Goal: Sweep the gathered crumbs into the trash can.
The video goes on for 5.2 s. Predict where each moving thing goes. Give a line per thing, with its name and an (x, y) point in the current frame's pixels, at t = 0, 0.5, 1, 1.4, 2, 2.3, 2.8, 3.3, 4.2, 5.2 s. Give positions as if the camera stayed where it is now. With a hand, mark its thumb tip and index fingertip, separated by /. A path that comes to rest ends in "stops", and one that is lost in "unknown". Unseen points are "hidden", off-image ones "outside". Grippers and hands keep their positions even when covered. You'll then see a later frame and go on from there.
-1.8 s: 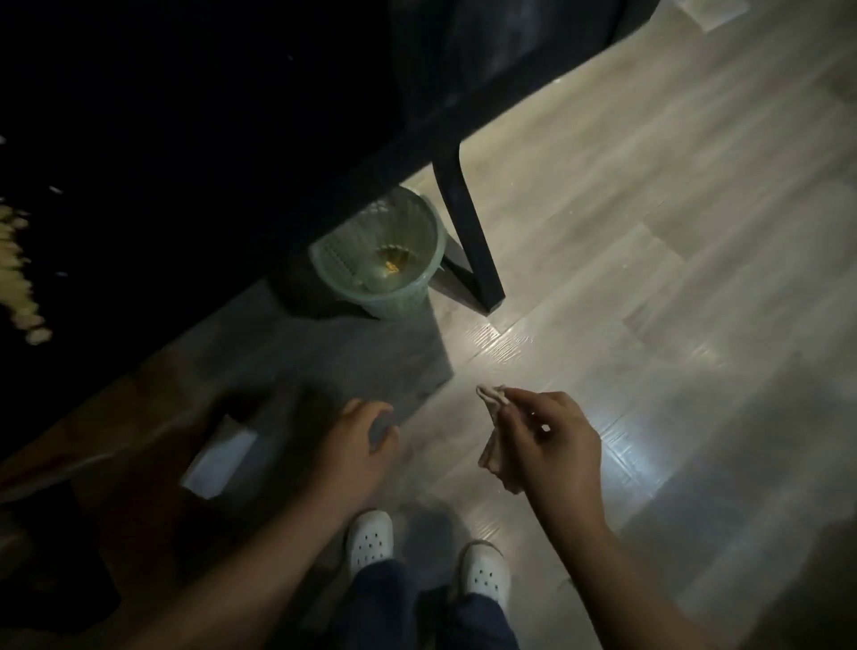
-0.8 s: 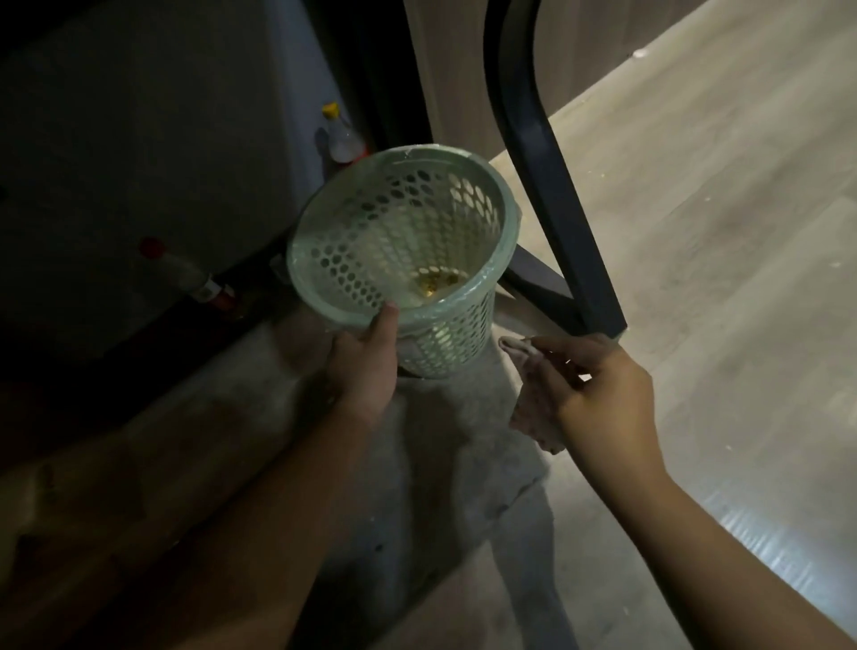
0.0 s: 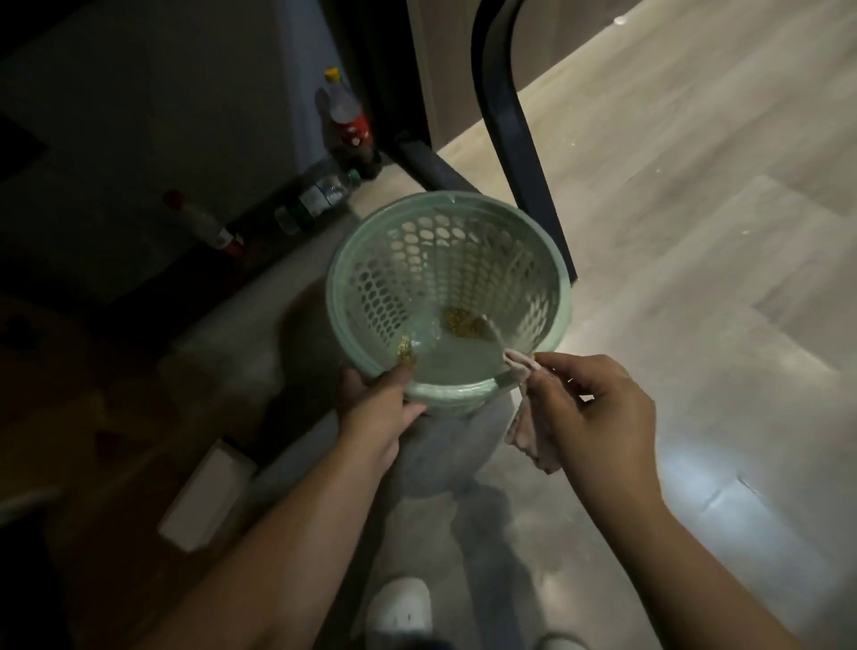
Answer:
green plastic trash basket: (449, 300) outside hidden hidden hidden hidden hidden hidden hidden hidden
pale pink rag: (532, 415) hidden hidden hidden hidden hidden hidden hidden hidden outside
left hand: (408, 367)/(380, 347) outside unknown

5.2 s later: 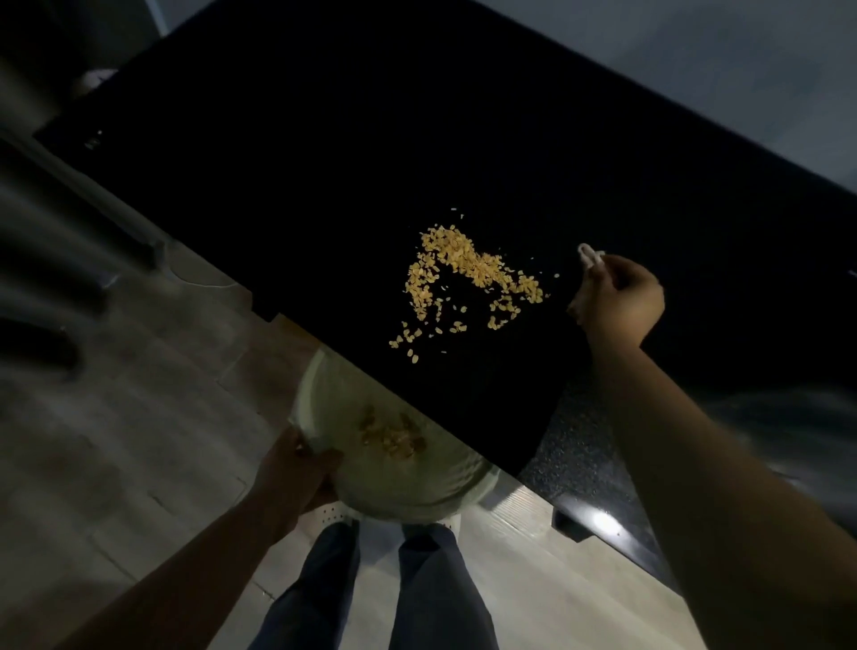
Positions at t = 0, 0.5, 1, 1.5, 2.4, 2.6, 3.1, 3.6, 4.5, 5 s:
green plastic trash basket: (391, 445) (378, 434) (337, 425) (361, 416) (333, 422) (334, 432) (383, 456) (346, 438) (328, 393) (324, 390)
pale pink rag: (585, 279) (445, 321) (363, 412) (526, 257) (349, 378) (348, 415) (536, 419) (387, 389) (471, 247) (450, 195)
pile of yellow crumbs: (462, 275) (441, 273) (438, 267) (438, 267) (403, 268) (405, 269) (405, 269) (405, 269) (405, 269) (411, 284)
left hand: (341, 455)/(334, 428) (328, 447)/(317, 421) (306, 446)/(298, 418) (314, 429)/(304, 406) (296, 437)/(291, 409) (294, 445)/(290, 420) (328, 465)/(321, 435) (304, 457)/(297, 432) (274, 395)/(266, 374) (282, 387)/(269, 370)
right hand: (600, 261)/(602, 254) (459, 319)/(456, 299) (375, 404)/(364, 380) (535, 238)/(539, 224) (357, 376)/(348, 358) (359, 405)/(349, 382) (556, 400)/(559, 381) (399, 397)/(397, 373) (485, 225)/(486, 211) (462, 196)/(463, 185)

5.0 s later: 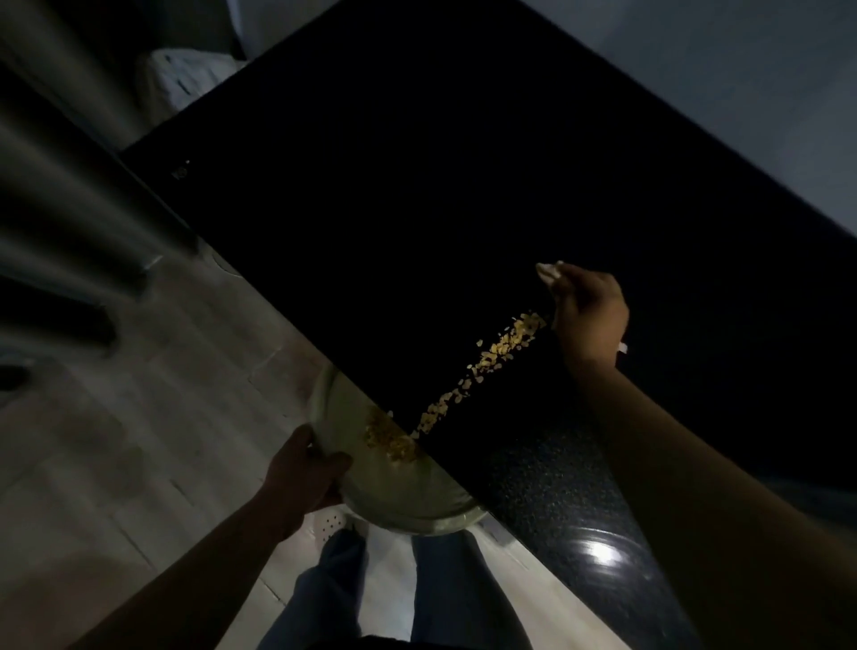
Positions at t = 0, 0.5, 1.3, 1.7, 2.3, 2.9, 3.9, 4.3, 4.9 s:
green plastic trash basket: (388, 462) (372, 469) (368, 498) (379, 500) (331, 545) (426, 615) (346, 529) (391, 565) (399, 563)
pale pink rag: (549, 279) (418, 385) (538, 372) (448, 380) (381, 555) (543, 645) (372, 473) (453, 605) (482, 525)
pile of yellow crumbs: (490, 362) (420, 412) (370, 474) (378, 474) (340, 526) (402, 578) (345, 522) (373, 544) (388, 546)
left hand: (349, 457)/(333, 429) (335, 461)/(322, 431) (322, 485)/(312, 453) (330, 492)/(316, 460) (296, 539)/(294, 495) (361, 584)/(359, 532) (306, 534)/(305, 495) (342, 551)/(338, 509) (352, 551)/(349, 506)
right hand: (564, 285)/(564, 269) (435, 385)/(428, 363) (552, 353)/(554, 338) (460, 383)/(454, 363) (395, 543)/(386, 518) outside/(593, 632) (390, 468)/(390, 445) (484, 600)/(492, 575) (505, 525)/(515, 498)

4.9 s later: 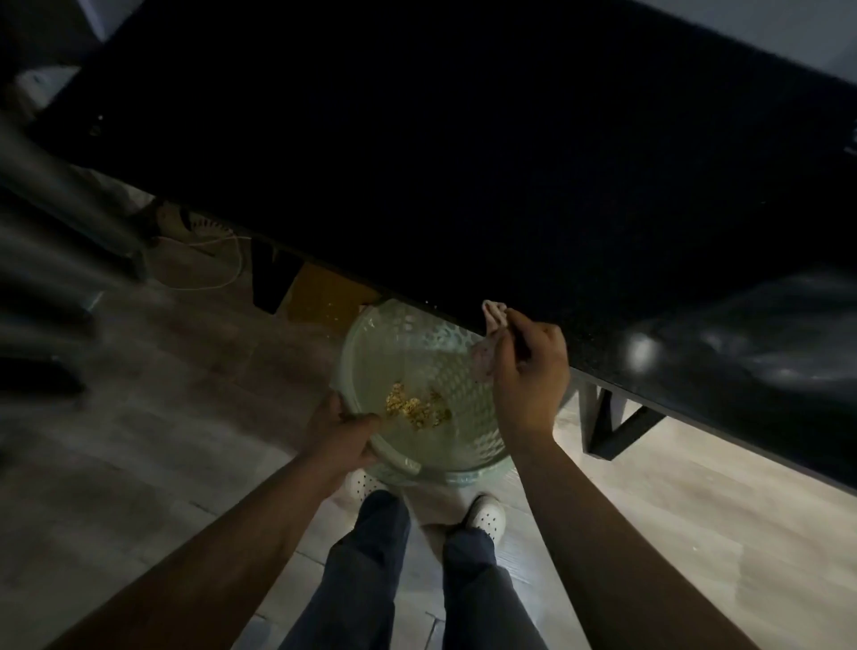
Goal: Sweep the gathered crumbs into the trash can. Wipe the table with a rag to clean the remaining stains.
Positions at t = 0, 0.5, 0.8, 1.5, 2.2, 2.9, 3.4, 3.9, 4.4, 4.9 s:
green plastic trash basket: (430, 395) (376, 371) (363, 364) (431, 404) (591, 500) (575, 482) (589, 402) (604, 415) stops
pale pink rag: (490, 340) (395, 310) (359, 314) (448, 405) (627, 557) (591, 555) (584, 499) (603, 523) outside outside
pile of yellow crumbs: (416, 407) (353, 378) (342, 368) (416, 423) (590, 517) (583, 501) (593, 428) (613, 445) (613, 445) hidden
left hand: (385, 417)/(370, 389) (347, 401)/(333, 374) (340, 394)/(324, 367) (384, 430)/(367, 400) (514, 490)/(503, 461) (517, 485)/(510, 466) (544, 410)/(532, 397) (561, 432)/(541, 427) (672, 611)/(678, 592) outside
right hand: (509, 330)/(511, 307) (409, 297)/(410, 274) (368, 313)/(360, 293) (464, 405)/(455, 386) (649, 546)/(649, 527) (607, 540)/(607, 534) (599, 489)/(599, 480) (620, 514)/(619, 506) outside unknown

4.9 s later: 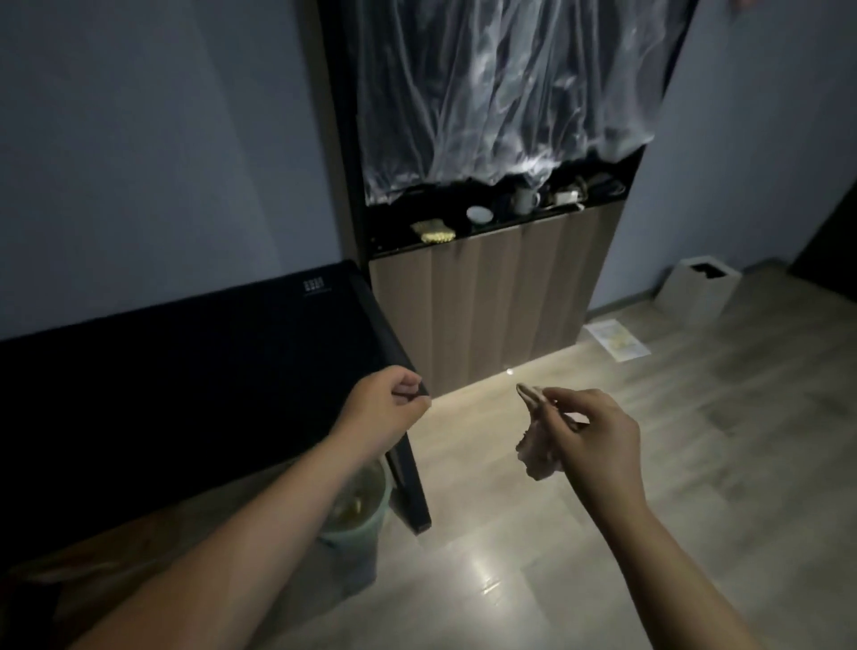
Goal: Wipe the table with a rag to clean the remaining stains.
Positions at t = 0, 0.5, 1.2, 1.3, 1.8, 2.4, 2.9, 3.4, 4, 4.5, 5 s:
pale pink rag: (537, 436) (552, 266) (504, 213) (504, 211) (468, 218) (422, 239) (401, 245) (402, 246) (397, 242) stops
yellow-green checkered rag: (433, 232) (433, 232) (433, 232) (433, 232) (433, 232) (433, 232) (433, 232) (433, 232) (430, 231) (427, 238) (415, 256)
left hand: (429, 399)/(422, 381) (442, 257)/(437, 239) (417, 225)/(411, 213) (422, 225)/(415, 214) (415, 233)/(403, 225) (390, 257)/(378, 253) (389, 266)/(374, 265) (390, 271)/(375, 272) (394, 278)/(381, 279) (401, 280)/(387, 281) (394, 287)/(382, 289)
right hand: (546, 403)/(537, 398) (561, 236)/(555, 221) (503, 193)/(501, 187) (503, 192)/(499, 185) (462, 202)/(459, 200) (416, 228)/(413, 228) (398, 234)/(395, 235) (417, 257)/(410, 252) (429, 249)/(425, 239) (433, 252)/(429, 243) (420, 258)/(415, 252)

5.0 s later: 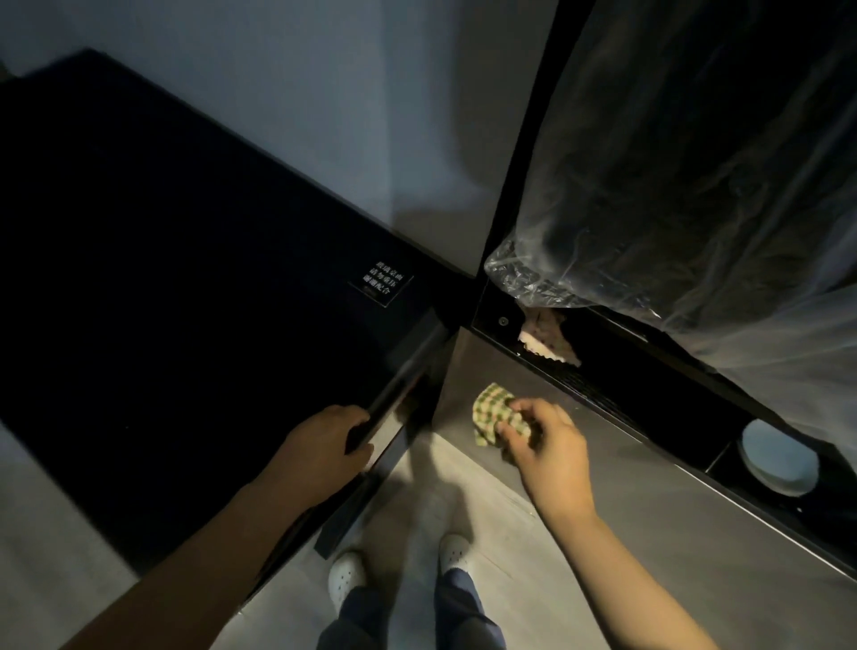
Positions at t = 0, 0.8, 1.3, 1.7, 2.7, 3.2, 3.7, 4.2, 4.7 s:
yellow-green checkered rag: (499, 414) (403, 351) (433, 269) (440, 279) (435, 283) (382, 341) (413, 310) (338, 363) (384, 350)
left hand: (372, 440)/(371, 412) (267, 391)/(263, 360) (318, 313)/(317, 290) (315, 302)/(318, 274) (277, 327)/(292, 302) (261, 351)/(280, 324) (257, 370)/(274, 334) stops
right hand: (502, 429)/(509, 409) (408, 346)/(417, 348) (438, 280)/(447, 278) (433, 290)/(440, 291) (430, 295)/(436, 289) (371, 355)/(383, 334) (409, 326)/(418, 309) (333, 375)/(341, 358) (371, 365)/(380, 345)

